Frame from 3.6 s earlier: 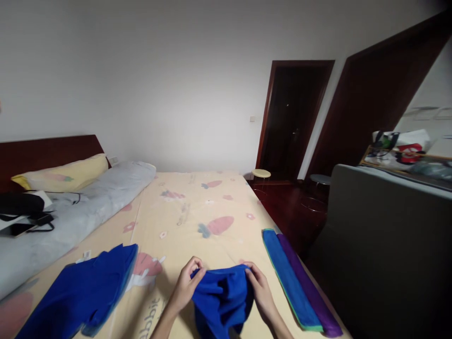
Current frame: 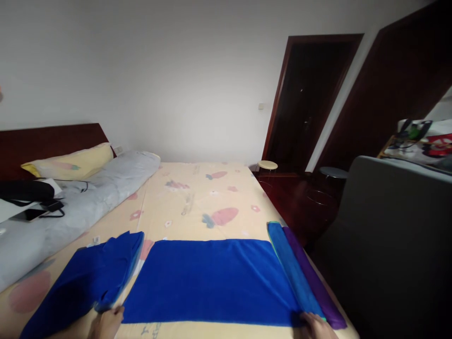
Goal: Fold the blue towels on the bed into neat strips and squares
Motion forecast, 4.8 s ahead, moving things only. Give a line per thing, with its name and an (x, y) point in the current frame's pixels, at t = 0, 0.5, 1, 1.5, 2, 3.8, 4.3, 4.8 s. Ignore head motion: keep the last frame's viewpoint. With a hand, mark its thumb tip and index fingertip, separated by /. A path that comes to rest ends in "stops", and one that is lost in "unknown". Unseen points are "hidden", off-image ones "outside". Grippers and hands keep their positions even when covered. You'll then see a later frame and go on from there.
dark blue towel: (211, 267) (209, 280) (212, 283) (210, 278) stops

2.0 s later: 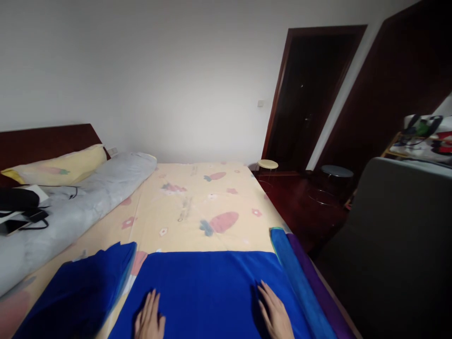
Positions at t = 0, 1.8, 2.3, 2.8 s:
left hand: (158, 314)/(158, 292) (140, 331)/(129, 314) (139, 332)/(128, 313) (137, 333)/(127, 315)

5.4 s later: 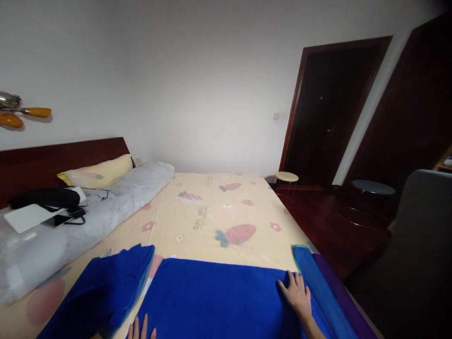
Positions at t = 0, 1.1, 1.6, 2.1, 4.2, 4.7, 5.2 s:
dark blue towel: (220, 301) (220, 301) (220, 301) (220, 301) (220, 301) (232, 295) outside

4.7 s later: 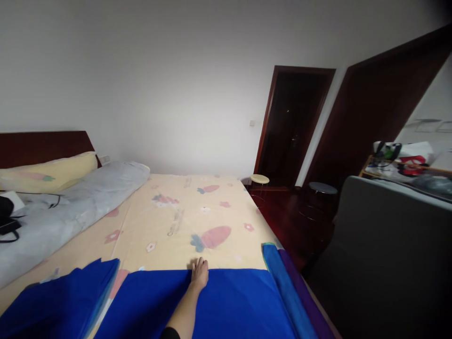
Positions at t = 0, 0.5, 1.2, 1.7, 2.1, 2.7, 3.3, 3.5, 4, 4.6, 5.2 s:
dark blue towel: (201, 305) (199, 325) outside outside outside outside outside outside outside (190, 240) outside
left hand: (208, 271)/(208, 268) (191, 238)/(188, 240) (130, 243)/(129, 239) (132, 249)/(135, 231) (138, 244)/(136, 238) (143, 250)/(143, 236) (140, 254)/(129, 257) (133, 252)/(126, 258) (140, 236)/(140, 237) (153, 223)/(157, 219) outside

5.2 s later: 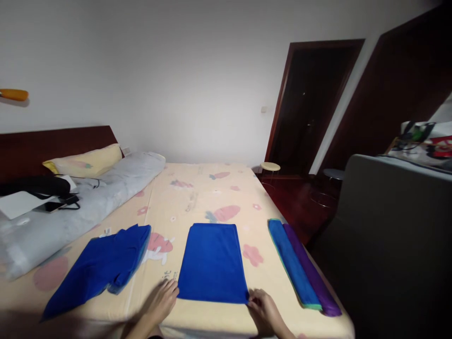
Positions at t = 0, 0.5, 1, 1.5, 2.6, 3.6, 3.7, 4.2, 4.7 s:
dark blue towel: (213, 263) (215, 273) (214, 245) stops
left hand: (172, 297)/(178, 296) (178, 320)/(182, 315) (207, 306)/(211, 285) (195, 280)/(198, 265) (206, 273)/(209, 258) (192, 241)/(193, 236) (191, 241)/(192, 236) (191, 240)/(193, 233) (199, 243)/(199, 231)
right hand: (251, 303)/(250, 304) (255, 314)/(255, 314) (214, 313)/(212, 289) (233, 285)/(235, 269) (219, 270)/(219, 257) (235, 238)/(232, 237) (236, 239)/(232, 237) (239, 236)/(234, 232) (231, 240)/(231, 232)

